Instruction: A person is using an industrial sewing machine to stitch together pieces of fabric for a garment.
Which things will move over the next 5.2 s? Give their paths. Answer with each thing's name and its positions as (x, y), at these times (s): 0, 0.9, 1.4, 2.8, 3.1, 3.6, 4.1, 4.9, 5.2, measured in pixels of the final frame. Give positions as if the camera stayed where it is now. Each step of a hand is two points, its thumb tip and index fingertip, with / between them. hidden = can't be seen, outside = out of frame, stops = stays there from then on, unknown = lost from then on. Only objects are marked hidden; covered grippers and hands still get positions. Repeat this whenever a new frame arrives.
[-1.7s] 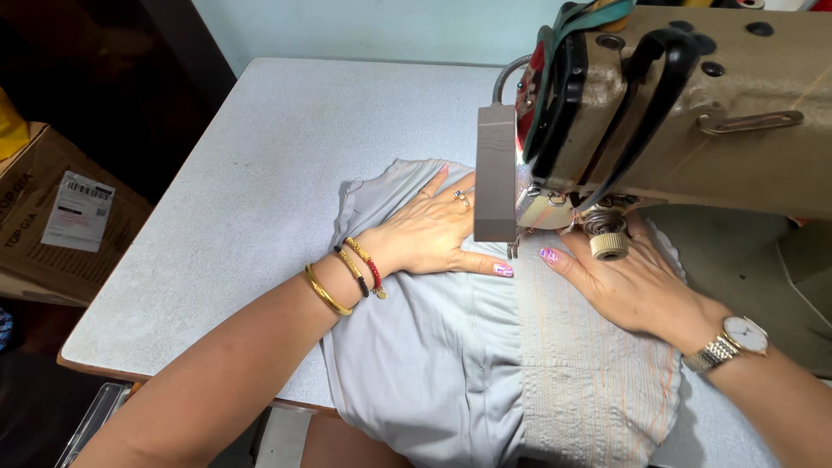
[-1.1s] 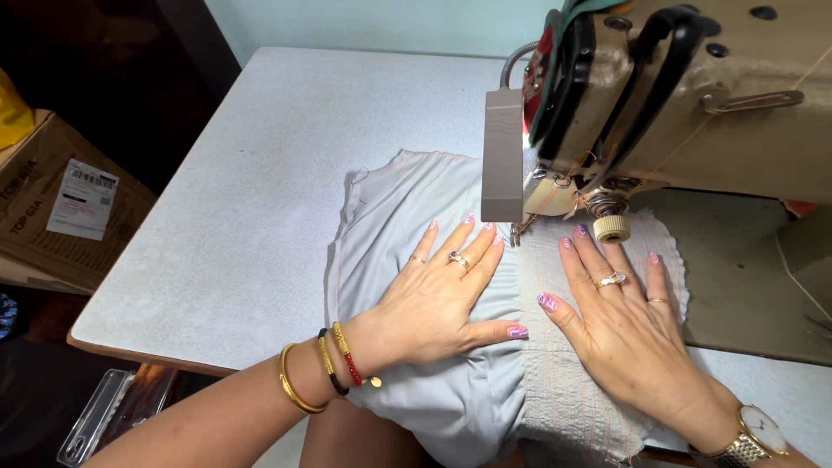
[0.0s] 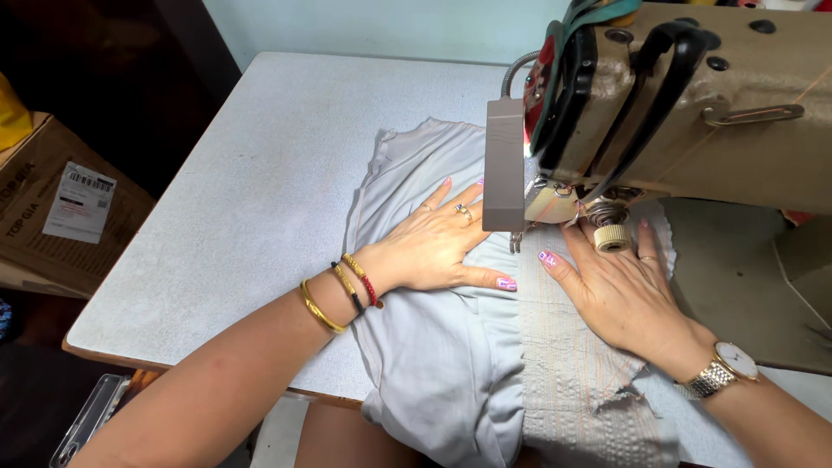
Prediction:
light grey garment with smocked panel: (501, 325) (500, 317) (504, 321) (508, 304) (506, 284) (503, 271) (492, 273) (483, 238) (480, 231)
left hand: (506, 285)/(520, 210) (515, 254)/(522, 199) (507, 302)/(504, 237) (511, 264)/(517, 224) (496, 301)/(499, 250) (495, 288)/(501, 237) (493, 257)/(510, 225) (510, 267)/(507, 240) (494, 303)/(504, 251)
right hand: (549, 262)/(561, 231) (552, 248)/(563, 254) (546, 284)/(564, 232) (547, 261)/(561, 233) (545, 297)/(557, 240) (548, 286)/(559, 232) (549, 257)/(557, 229) (551, 257)/(560, 236) (539, 294)/(557, 236)

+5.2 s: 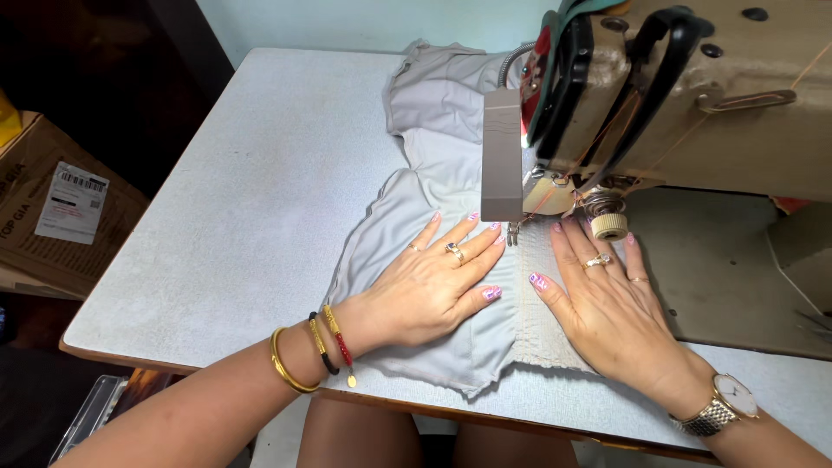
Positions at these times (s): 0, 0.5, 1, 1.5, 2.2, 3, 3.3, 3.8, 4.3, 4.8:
light grey garment with smocked panel: (478, 224) (476, 212) (472, 186) (469, 157) (468, 149) (462, 139) (467, 137) (441, 163) (405, 317) (507, 352)
left hand: (494, 294)/(503, 243) (491, 271)/(505, 226) (495, 245)/(510, 213) (495, 214)/(513, 191) (491, 265)/(494, 242) (480, 236)/(481, 212) (504, 174)/(503, 148) (468, 186)/(443, 160) (478, 354)/(410, 360) (496, 314)/(495, 253)
right hand: (538, 286)/(555, 228) (537, 271)/(552, 218) (542, 245)/(554, 217) (530, 215)/(541, 200) (538, 244)/(537, 221) (539, 215)/(528, 208) (534, 204)/(549, 217) (528, 279)/(503, 263) (552, 287)/(557, 279) (523, 317)/(543, 256)

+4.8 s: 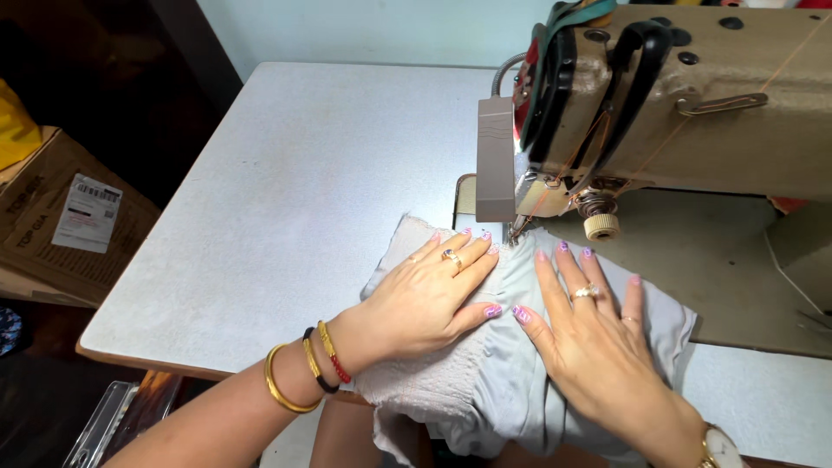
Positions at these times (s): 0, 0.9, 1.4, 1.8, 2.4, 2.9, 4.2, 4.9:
light grey garment with smocked panel: (507, 351) (521, 359) (531, 346) (537, 337) (527, 327) (528, 333) (527, 320) (523, 308)
left hand: (495, 313)/(494, 255) (515, 314)/(494, 242) (518, 288)/(495, 222) (519, 268)/(499, 208) (519, 268)/(501, 200) (515, 323)/(492, 250) (515, 265)/(505, 203) (528, 261)/(503, 183)
right hand: (522, 316)/(541, 257) (540, 312)/(552, 252) (552, 285)/(551, 229) (552, 264)/(552, 219) (553, 242)/(566, 231) (550, 302)/(553, 247) (553, 246)/(549, 217) (539, 206)/(557, 193)

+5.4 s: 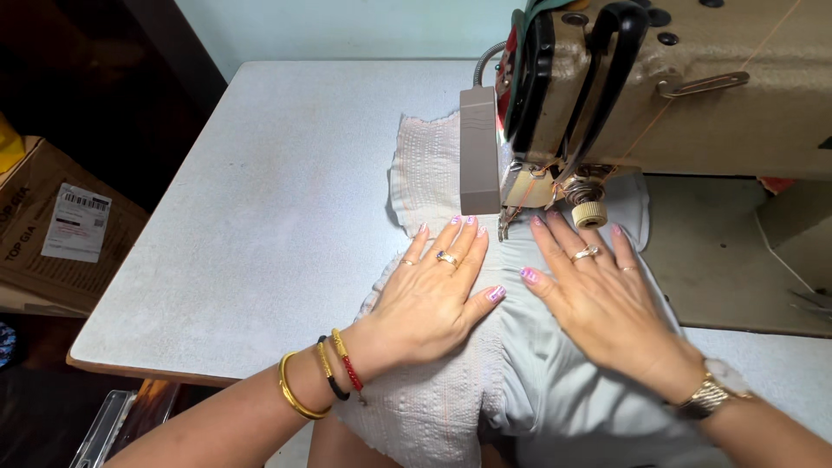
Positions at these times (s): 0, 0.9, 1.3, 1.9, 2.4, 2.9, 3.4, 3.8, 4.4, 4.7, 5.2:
light grey garment with smocked panel: (517, 312) (520, 307) (521, 298) (519, 291) (517, 289) (519, 277) (522, 262) (527, 245) (519, 241) (518, 236) (518, 223)
left hand: (500, 295)/(484, 235) (515, 296)/(491, 209) (510, 276)/(494, 210) (506, 262)/(490, 207) (508, 311)/(490, 233) (509, 296)/(490, 223) (512, 270)/(505, 199) (521, 244)/(507, 182) (501, 295)/(496, 210) (501, 297)/(496, 211) (500, 271)/(504, 198)
right hand: (532, 286)/(536, 222) (538, 257)/(533, 213) (541, 236)/(533, 209) (539, 233)/(538, 213) (528, 296)/(527, 238) (533, 279)/(529, 225) (535, 249)/(528, 212) (514, 208)/(523, 204) (528, 286)/(528, 233) (531, 281)/(529, 227) (531, 253)/(527, 212)

